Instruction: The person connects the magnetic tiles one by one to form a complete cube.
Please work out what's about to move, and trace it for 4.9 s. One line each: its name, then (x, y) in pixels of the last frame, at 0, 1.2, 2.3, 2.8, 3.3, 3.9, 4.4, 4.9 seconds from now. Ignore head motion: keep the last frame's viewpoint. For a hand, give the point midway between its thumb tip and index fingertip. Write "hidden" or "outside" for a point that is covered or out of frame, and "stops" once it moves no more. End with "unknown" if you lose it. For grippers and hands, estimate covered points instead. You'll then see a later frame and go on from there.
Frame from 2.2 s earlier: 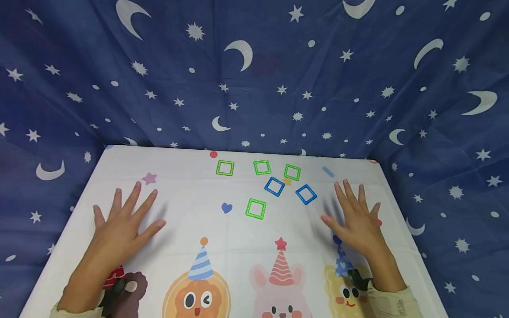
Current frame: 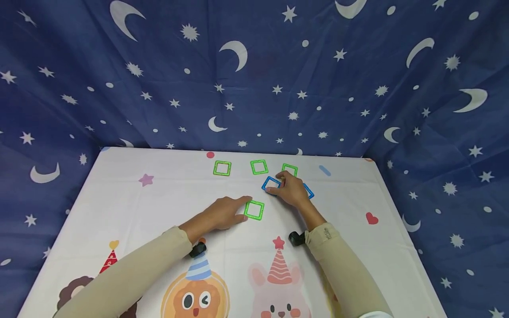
blue square magnetic tile with orange back: (272, 185) (273, 185) (270, 194) (268, 199) (263, 200) (258, 203) stops
right hand: (271, 183) (271, 190) (273, 196) (270, 199) (265, 199) (259, 204) stops

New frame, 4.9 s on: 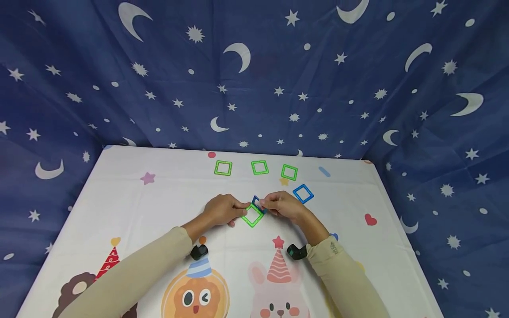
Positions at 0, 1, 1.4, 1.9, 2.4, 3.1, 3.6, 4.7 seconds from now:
blue square magnetic tile: (303, 194) (303, 194) (303, 194) (303, 194) (302, 194) (303, 194) (300, 197) (285, 204)
left hand: (248, 209) (257, 197) (256, 198) (253, 200) (251, 203) (252, 208) stops
right hand: (261, 206) (261, 205) (263, 204) (275, 199) (298, 189) (309, 191) (306, 196) (285, 202)

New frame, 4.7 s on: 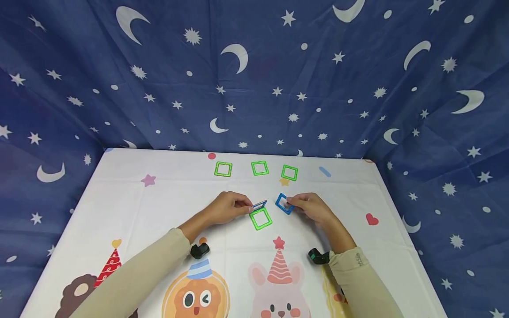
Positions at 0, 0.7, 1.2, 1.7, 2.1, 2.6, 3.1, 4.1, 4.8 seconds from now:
blue square magnetic tile with orange back: (258, 206) (258, 206) (259, 206) (258, 206) (258, 206) (255, 208) (249, 214) stops
blue square magnetic tile: (285, 204) (275, 209) (271, 211) (270, 210) (269, 210) (266, 206) (259, 205) stops
right hand: (286, 203) (277, 211) (274, 214) (271, 215) (270, 214) (269, 206) (261, 203) (258, 200) (272, 178)

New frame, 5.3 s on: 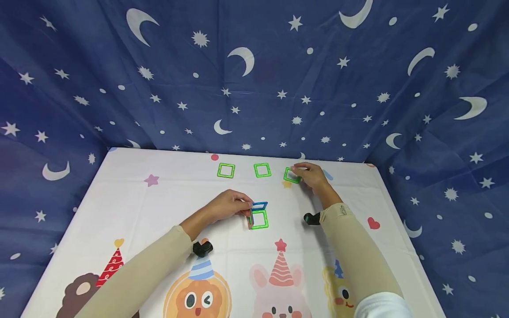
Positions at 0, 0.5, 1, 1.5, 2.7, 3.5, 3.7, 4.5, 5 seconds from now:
green square magnetic tile: (293, 175) (290, 178) (287, 182) (286, 190) (273, 211) (271, 214) stops
right hand: (291, 166) (294, 175) (293, 182) (289, 190) (275, 213) (272, 217) (270, 218) (268, 215) (272, 217)

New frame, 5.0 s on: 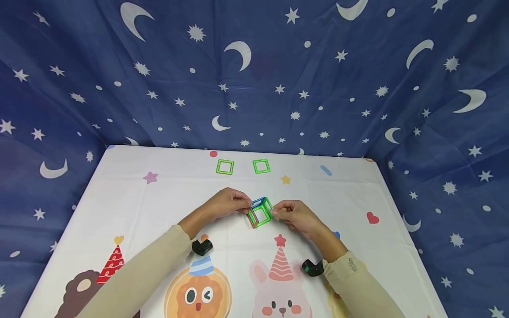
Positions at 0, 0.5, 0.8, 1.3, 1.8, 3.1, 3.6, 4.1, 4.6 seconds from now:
blue square magnetic tile: (257, 203) (251, 208) (250, 208) (248, 210) stops
green square magnetic tile: (267, 208) (264, 205) (261, 204) (259, 203) stops
green square magnetic tile: (262, 166) (262, 166) (262, 166) (262, 166) (262, 166) (261, 166) (261, 172) (274, 181) (277, 198)
right hand: (271, 213) (269, 207) (267, 205) (265, 203) (261, 199) (267, 169) (269, 175) (272, 182) (275, 198)

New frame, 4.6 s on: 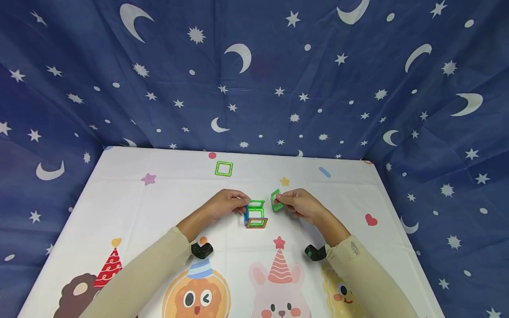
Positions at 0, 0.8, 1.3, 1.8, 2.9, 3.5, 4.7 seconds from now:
green square magnetic tile: (276, 201) (269, 213) stops
right hand: (274, 200) (266, 214) (264, 214) (266, 212) (262, 215) (263, 220) (262, 220)

